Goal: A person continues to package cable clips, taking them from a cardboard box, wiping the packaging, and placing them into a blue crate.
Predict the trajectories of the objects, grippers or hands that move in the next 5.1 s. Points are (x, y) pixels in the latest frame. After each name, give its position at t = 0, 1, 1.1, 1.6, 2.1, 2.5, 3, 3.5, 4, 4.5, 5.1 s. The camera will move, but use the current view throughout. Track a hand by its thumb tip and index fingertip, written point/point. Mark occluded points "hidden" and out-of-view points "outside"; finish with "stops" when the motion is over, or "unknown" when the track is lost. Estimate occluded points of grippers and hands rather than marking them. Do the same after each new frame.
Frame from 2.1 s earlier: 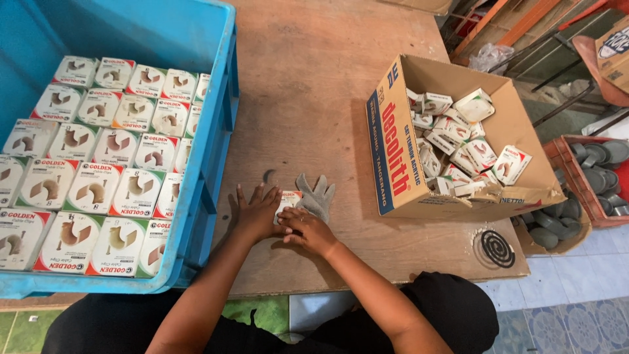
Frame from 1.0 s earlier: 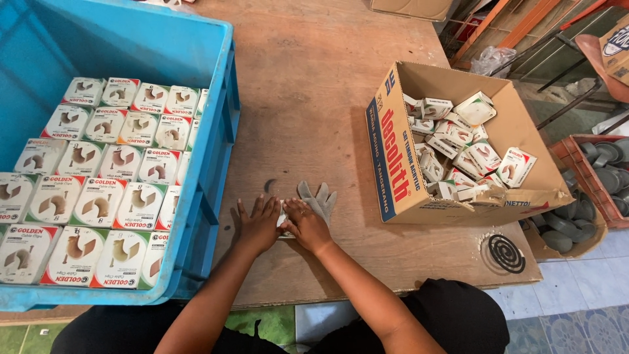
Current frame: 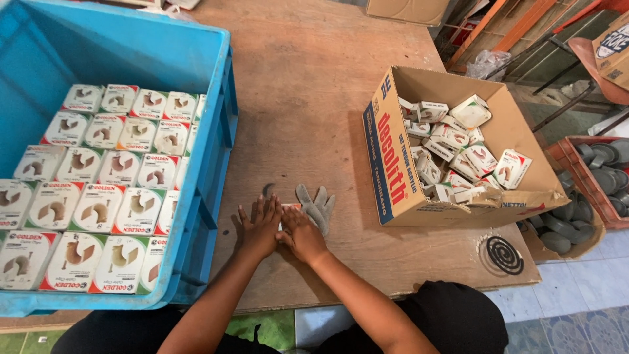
grey fabric work glove: (316, 208) (316, 208) (316, 208) (316, 208) (316, 208) (332, 208) (330, 208) (330, 208) (330, 208) (330, 208) (332, 203)
left hand: (282, 232)/(279, 200) (275, 236)/(278, 197) (277, 235)/(281, 198) (287, 234)/(281, 201) (288, 235)/(286, 209) (289, 239)/(284, 211) (287, 234)/(281, 199) (280, 223)/(284, 198) (284, 216)/(288, 207) (289, 249)/(292, 219) (290, 243)/(292, 221)
right hand: (275, 235)/(281, 213) (269, 239)/(277, 218) (273, 251)/(277, 228) (287, 231)/(293, 210) (291, 273)/(295, 240) (294, 226)/(311, 205) (294, 242)/(289, 202) (290, 229)/(288, 201) (299, 215)/(296, 198) (297, 242)/(295, 229) (308, 216)/(305, 205)

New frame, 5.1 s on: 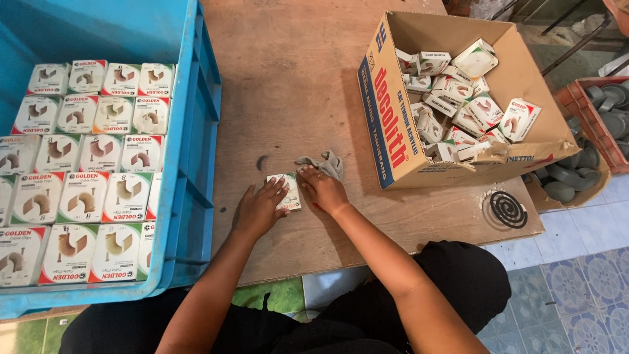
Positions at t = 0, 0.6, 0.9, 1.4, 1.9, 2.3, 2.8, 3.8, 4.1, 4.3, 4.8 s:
grey fabric work glove: (327, 167) (320, 174) (313, 176) stops
left hand: (288, 212)/(288, 189) (287, 210)/(282, 184) (284, 211)/(281, 186) (277, 208)/(268, 175) (276, 208)/(267, 176) (275, 209)/(266, 172) (280, 211)/(275, 174) (280, 209)/(271, 172) (289, 222)/(271, 175) (290, 225)/(273, 177) (287, 204)/(274, 176)
right hand: (304, 183)/(300, 172) (295, 202)/(289, 196) (290, 212)/(282, 193) (281, 215)/(283, 185) (278, 205)/(275, 190) (277, 207)/(273, 199) (280, 212)/(277, 205) (279, 204)/(277, 195) (283, 208)/(275, 201) (286, 212)/(282, 211) (286, 200)/(283, 188)

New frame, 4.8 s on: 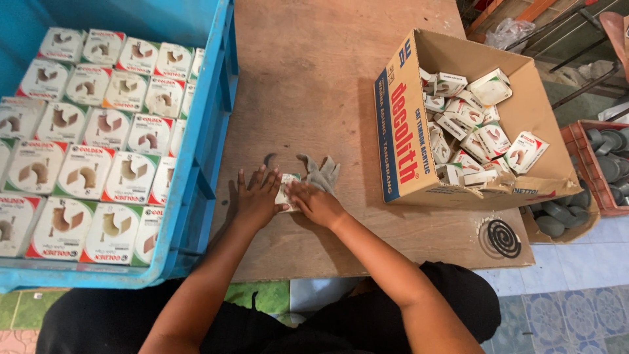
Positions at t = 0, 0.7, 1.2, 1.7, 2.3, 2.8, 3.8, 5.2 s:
left hand: (289, 203)/(280, 173) (286, 204)/(271, 165) (274, 200)/(265, 163) (281, 202)/(275, 166) (283, 205)/(276, 168) (276, 205)/(271, 163) (278, 208)/(272, 162) (287, 219)/(280, 172)
right hand: (290, 199)/(288, 186) (278, 183)/(277, 176) (273, 183)/(272, 175) (280, 183)/(278, 169) (278, 186)/(280, 173) (276, 191)/(275, 180) (266, 218)/(273, 193) (280, 227)/(275, 207)

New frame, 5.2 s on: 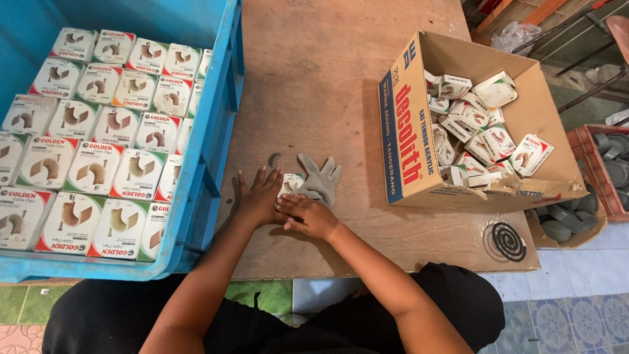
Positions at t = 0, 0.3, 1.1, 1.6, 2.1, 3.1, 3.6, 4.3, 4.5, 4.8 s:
small white Golden cable clip box: (290, 191) (290, 193) (291, 191) (290, 192) (289, 191) (285, 193) (285, 193) (294, 194) (293, 178) (293, 172)
left hand: (289, 221)/(282, 173) (289, 223)/(283, 173) (290, 219)/(284, 174) (295, 217)/(283, 174) (293, 215)/(282, 173) (294, 210)/(281, 173) (290, 209)/(280, 172) (293, 214)/(285, 176) (293, 197)/(289, 160) (281, 191)/(288, 164)
right hand: (281, 228)/(277, 209) (293, 227)/(288, 214) (285, 225)/(280, 207) (289, 224)/(283, 206) (288, 220)/(282, 203) (283, 193)/(285, 175) (283, 193)/(284, 174) (299, 219)/(291, 177) (295, 198)/(293, 164) (294, 193)/(292, 167)

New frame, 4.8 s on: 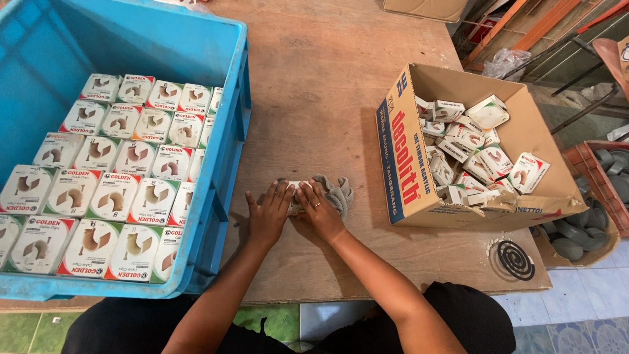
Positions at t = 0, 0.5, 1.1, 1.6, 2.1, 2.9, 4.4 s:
small white Golden cable clip box: (297, 195) (298, 196) (295, 220) stops
grey fabric work glove: (337, 196) (337, 196) (337, 196) (342, 196) (333, 189) (322, 204) (322, 204)
left hand: (286, 213)/(292, 187) (291, 210)/(294, 195) (299, 243)/(299, 217) (297, 237)/(298, 218) (296, 237)/(297, 218) (296, 241)/(290, 204) (292, 242)/(287, 199)
right hand: (298, 214)/(295, 189) (302, 205)/(306, 183) (302, 242)/(298, 224) (307, 208)/(309, 194) (312, 207)/(311, 201) (298, 241)/(298, 228) (287, 240)/(288, 224)

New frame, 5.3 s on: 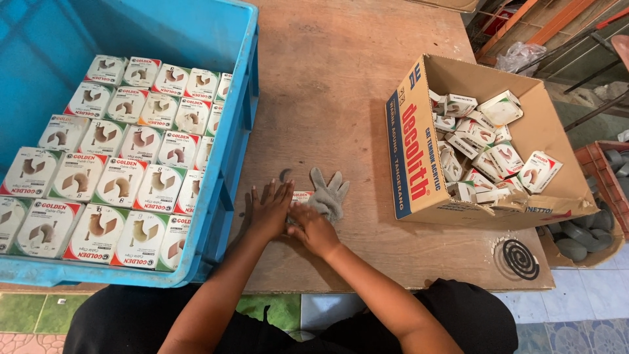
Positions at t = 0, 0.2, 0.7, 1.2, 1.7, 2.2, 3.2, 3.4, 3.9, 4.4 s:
small white Golden cable clip box: (298, 206) (297, 206) (299, 206) (301, 208) (299, 209) (295, 208) (302, 212) (299, 210) (301, 212) (318, 207)
left hand: (293, 233)/(292, 182) (293, 230)/(292, 182) (293, 234)/(296, 185) (303, 236)/(293, 185) (295, 231)/(294, 185) (296, 226)/(292, 183) (300, 231)/(295, 192) (297, 233)/(296, 197) (292, 235)/(294, 196) (309, 232)/(310, 189)
right hand: (287, 231)/(290, 212) (287, 226)/(290, 209) (293, 239)/(290, 223) (308, 241)/(303, 229) (300, 243)/(293, 226) (291, 223)/(294, 209) (303, 206)/(307, 181) (299, 235)/(301, 189) (306, 236)/(303, 195) (326, 234)/(321, 186)

